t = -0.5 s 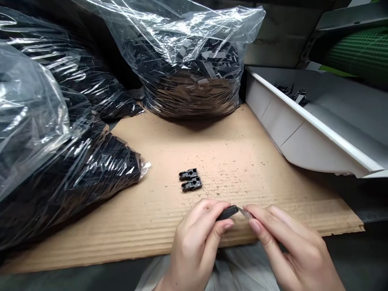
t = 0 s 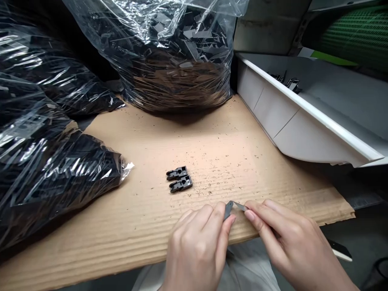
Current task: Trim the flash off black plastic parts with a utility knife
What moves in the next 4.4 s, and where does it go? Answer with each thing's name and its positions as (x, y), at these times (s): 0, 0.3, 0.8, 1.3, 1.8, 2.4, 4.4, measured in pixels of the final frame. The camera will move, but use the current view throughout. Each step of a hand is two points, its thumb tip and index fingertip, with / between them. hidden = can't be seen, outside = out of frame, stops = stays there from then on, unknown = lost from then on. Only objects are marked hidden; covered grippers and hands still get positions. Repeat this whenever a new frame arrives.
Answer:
utility knife: (242, 209) (241, 213) (240, 213) (242, 212) (267, 191) (242, 216) hidden
right hand: (252, 219)/(242, 216) (253, 222)/(245, 229) (250, 220)/(243, 224) (245, 213)/(240, 220) (268, 195)/(268, 205) (250, 219)/(242, 225) unknown

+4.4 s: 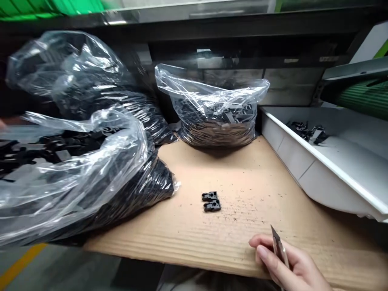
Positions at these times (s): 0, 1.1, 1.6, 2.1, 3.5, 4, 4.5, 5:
utility knife: hidden hidden outside (381, 69) (242, 193) (277, 206) (263, 233) (250, 250)
black plastic clip body: (210, 196) (210, 195) (210, 187) (209, 181) (203, 168) stops
black plastic clip body: (212, 206) (212, 204) (212, 196) (212, 189) (203, 174) stops
black plastic clip body: hidden hidden hidden hidden (219, 214) (214, 221) (232, 233) (235, 238)
flat black plastic lever: hidden hidden hidden hidden (231, 190) (246, 197) stops
branched black plastic sprue: hidden hidden hidden hidden (216, 190) (234, 195) (235, 169) (235, 169)

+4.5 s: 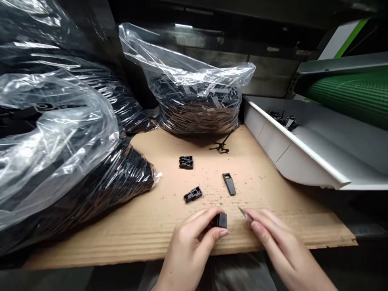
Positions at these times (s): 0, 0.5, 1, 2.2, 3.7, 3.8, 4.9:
utility knife: (247, 216) (236, 233) (254, 237) (238, 228) (244, 238) (244, 239) (232, 230)
black plastic clip body: (219, 221) (222, 224) (222, 230) (216, 224) (222, 235) (222, 235) (218, 223)
left hand: (221, 227)/(225, 216) (220, 228)/(227, 223) (220, 234)/(227, 223) (220, 229)/(225, 221) (211, 238)/(224, 226) (211, 238)/(224, 226) (222, 233)/(222, 219)
right hand: (252, 225)/(241, 207) (243, 239)/(233, 244) (252, 241)/(242, 233) (247, 241)/(236, 229) (239, 238)/(244, 262) (239, 238)/(245, 263) (237, 245)/(229, 230)

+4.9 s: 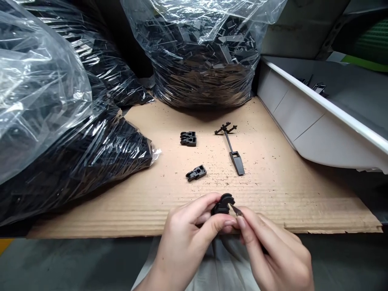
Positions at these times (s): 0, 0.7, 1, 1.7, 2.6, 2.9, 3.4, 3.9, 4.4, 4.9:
utility knife: (239, 213) (258, 213) (259, 190) (254, 200) (239, 206) (240, 209) (248, 216) (241, 207) (240, 212) (241, 222)
black plastic clip body: (196, 173) (196, 173) (196, 173) (196, 173) (221, 210) (222, 208) (224, 206) (221, 205) (223, 210) (225, 214)
right hand: (244, 227)/(236, 213) (236, 206)/(230, 189) (243, 187)/(237, 170) (255, 215)/(242, 192) (248, 217)/(235, 211) (248, 210)/(241, 224) (253, 223)/(244, 231) (250, 217)/(241, 210) (242, 218)/(234, 228) (236, 224)/(248, 254)

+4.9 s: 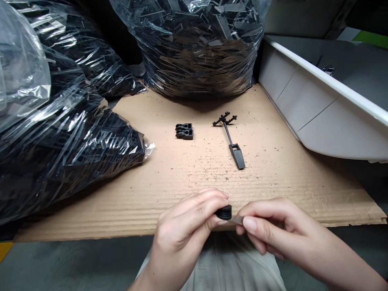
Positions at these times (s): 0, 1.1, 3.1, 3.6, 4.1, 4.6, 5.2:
utility knife: (241, 221) (242, 212) (259, 220) (275, 209) (241, 211) (265, 215) (245, 211)
black plastic clip body: (184, 135) (184, 135) (184, 135) (208, 172) (223, 202) (226, 208) (225, 207)
left hand: (216, 212)/(231, 205) (224, 221)/(240, 210) (186, 144)/(188, 140) (205, 180)/(212, 164) (220, 208)/(235, 203) (222, 212)/(240, 208) (221, 211)/(237, 209)
right hand: (237, 223)/(249, 254) (241, 211)/(249, 236) (250, 204)/(234, 190) (257, 212)/(244, 192) (249, 220)/(233, 217) (253, 221)/(241, 214) (244, 211)/(246, 235)

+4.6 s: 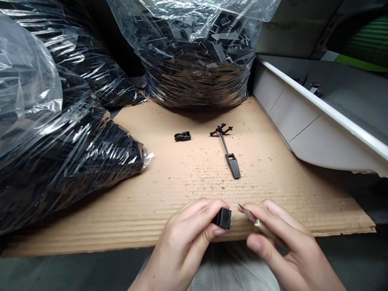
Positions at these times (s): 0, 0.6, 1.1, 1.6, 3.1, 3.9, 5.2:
utility knife: (259, 225) (240, 220) (259, 220) (246, 216) (235, 232) (239, 221) (231, 216)
black plastic clip body: (222, 218) (222, 218) (234, 234) (219, 212) (219, 227) (223, 227) (216, 213)
left hand: (218, 222)/(235, 218) (218, 222)/(232, 219) (236, 239)/(244, 232) (215, 213)/(213, 183) (219, 226)/(232, 235) (209, 226)/(231, 219) (222, 218)/(229, 214)
right hand: (248, 230)/(236, 223) (240, 220)/(242, 246) (234, 213)/(237, 218) (246, 227)/(227, 207) (230, 236)/(236, 265) (237, 227)/(253, 260) (234, 225)/(229, 239)

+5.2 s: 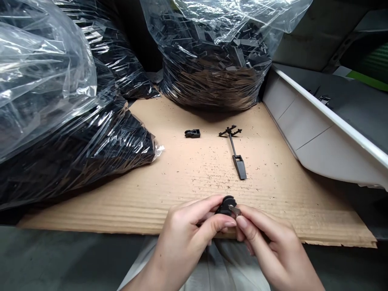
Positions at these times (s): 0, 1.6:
left hand: (229, 213)/(236, 211) (184, 137)/(184, 135)

